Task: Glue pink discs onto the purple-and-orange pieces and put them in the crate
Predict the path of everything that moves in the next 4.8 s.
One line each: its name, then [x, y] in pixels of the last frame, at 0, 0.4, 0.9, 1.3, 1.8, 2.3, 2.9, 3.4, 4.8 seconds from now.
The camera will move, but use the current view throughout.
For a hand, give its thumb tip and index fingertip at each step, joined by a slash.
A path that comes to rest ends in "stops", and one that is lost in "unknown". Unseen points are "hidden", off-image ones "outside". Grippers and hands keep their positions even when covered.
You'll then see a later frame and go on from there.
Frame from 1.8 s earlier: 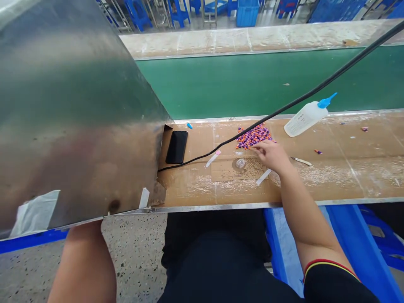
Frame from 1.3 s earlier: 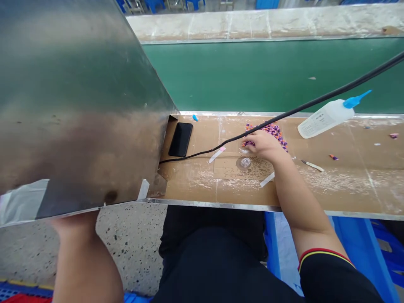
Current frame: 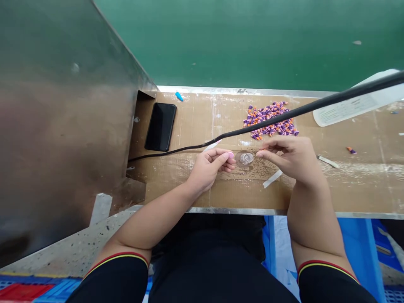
purple-and-orange piece: [258, 154] [251, 156] [247, 157] [240, 157] [237, 158] [234, 157] [232, 156] [232, 160] [290, 185]
pink disc: [231, 156] [232, 158] [232, 156] [227, 152] [225, 154] [225, 151] [229, 155] [230, 159] [288, 185]
left hand: [235, 153]/[232, 157] [236, 158]/[232, 160] [236, 158]/[234, 159] [229, 150]/[227, 154] [233, 155]/[230, 156] [229, 154]/[228, 152] [230, 159]/[232, 155] [229, 164]/[235, 158] [231, 164]/[233, 150]
right hand: [255, 151]/[259, 152] [257, 156]/[251, 159] [252, 158]/[247, 160] [244, 157]/[240, 159] [238, 161]/[236, 159] [234, 160]/[232, 158] [233, 159]/[231, 160] [233, 162]/[231, 163] [295, 186]/[286, 179]

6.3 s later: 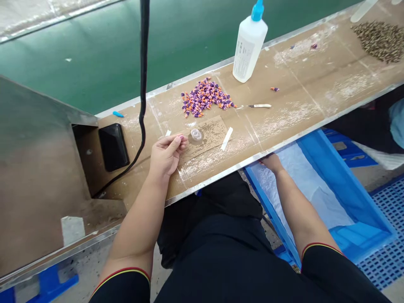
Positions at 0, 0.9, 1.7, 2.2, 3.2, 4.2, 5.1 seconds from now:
pink disc: hidden [183, 138] [183, 135] [185, 134] [186, 134] [185, 134] [190, 134]
left hand: [184, 138]/[181, 138] [186, 138]/[181, 138] [190, 137]/[181, 136] [192, 135]/[180, 136] [194, 138]/[181, 136] [192, 136]/[180, 135] [199, 137]/[183, 135]
right hand: [259, 159]/[258, 161] [254, 156]/[251, 149] [255, 155]/[255, 153] [249, 161]/[251, 163] [249, 165]/[246, 165] [248, 165]/[244, 163] [251, 162]/[249, 160]

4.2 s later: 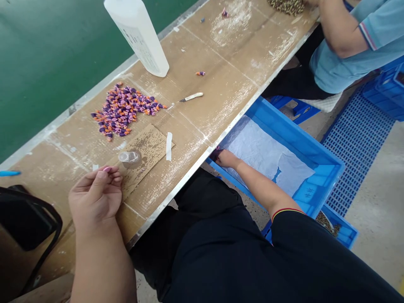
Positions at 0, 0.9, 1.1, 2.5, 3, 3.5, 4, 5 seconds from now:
left hand: [114, 169]/[103, 171] [113, 171]/[105, 171] [112, 172]/[104, 171] [118, 169]/[105, 171] [116, 169]/[105, 172] [116, 170]/[105, 172] [113, 172]/[106, 172] [103, 174]/[107, 173]
right hand: [216, 159]/[211, 158] [217, 155]/[215, 154] [218, 153]/[217, 151] [217, 151]/[213, 150] [218, 151]/[213, 147] [219, 149]/[213, 147] [219, 150]/[215, 147] [221, 151]/[220, 144]

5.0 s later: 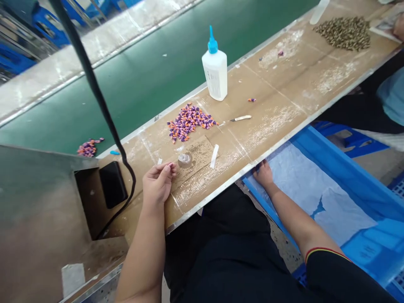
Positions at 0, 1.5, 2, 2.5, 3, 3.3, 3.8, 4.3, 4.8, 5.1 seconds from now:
small white-handled knife: [241, 118] [241, 118] [241, 118] [241, 118] [241, 118] [241, 118] [245, 120] [286, 171] [283, 174] [283, 174]
left hand: [171, 165]/[169, 165] [267, 194]/[263, 189] [270, 195]/[265, 189] [269, 189]/[265, 184] [264, 189]/[265, 176] [263, 193]/[264, 177] [263, 191]/[263, 177] [263, 191]/[264, 176] [268, 187]/[269, 184] [246, 202]/[241, 203]
right hand: [253, 168]/[254, 160] [256, 163]/[253, 154] [275, 156]/[274, 152] [262, 162]/[267, 152] [261, 162]/[267, 152] [305, 146]/[313, 137] [249, 122]/[247, 123] [294, 172]/[294, 172] [312, 152]/[311, 147] [172, 121]/[170, 114]

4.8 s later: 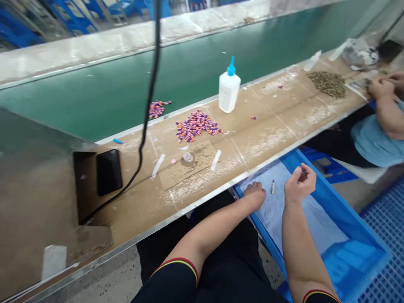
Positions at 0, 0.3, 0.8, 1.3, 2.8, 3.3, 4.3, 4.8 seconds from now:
black smartphone: [109, 172] [109, 172] [109, 172] [109, 172] [105, 176] [119, 171] [296, 188] [296, 190]
bunch of purple-and-orange pieces: [157, 109] [157, 109] [171, 122] [183, 132] hidden hidden hidden hidden
left hand: [258, 196]/[259, 194] [240, 204]/[235, 205] [152, 210]/[153, 202] [153, 211]/[153, 204] [155, 212]/[155, 206] [158, 209]/[157, 203] [266, 218]/[266, 211] [269, 221]/[260, 216]
right hand: [299, 168]/[299, 164] [185, 122]/[184, 115] [156, 109]/[158, 108] [183, 124]/[182, 124] [121, 162]/[106, 168] [136, 160]/[108, 158] [290, 199]/[303, 192] [290, 196]/[306, 193]

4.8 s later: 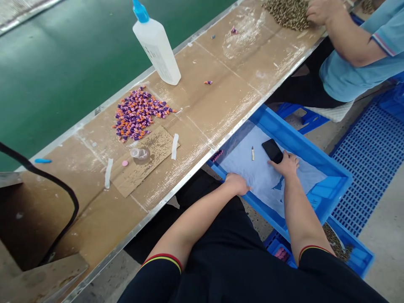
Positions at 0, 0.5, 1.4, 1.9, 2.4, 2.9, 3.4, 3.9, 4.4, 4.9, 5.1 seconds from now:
left hand: [251, 189]/[243, 187] [235, 172]/[230, 159] [231, 166]/[227, 159] [232, 167]/[226, 158] [234, 170]/[228, 166] [241, 182]/[233, 180] stops
right hand: [269, 159]/[283, 151] [229, 154]/[226, 146] [225, 156]/[224, 143] [225, 154]/[224, 142] [227, 151]/[224, 148] [214, 159]/[216, 162] [209, 158]/[214, 160] [213, 157]/[219, 158] [212, 156]/[216, 159] [215, 155]/[219, 158] [217, 152]/[220, 155]

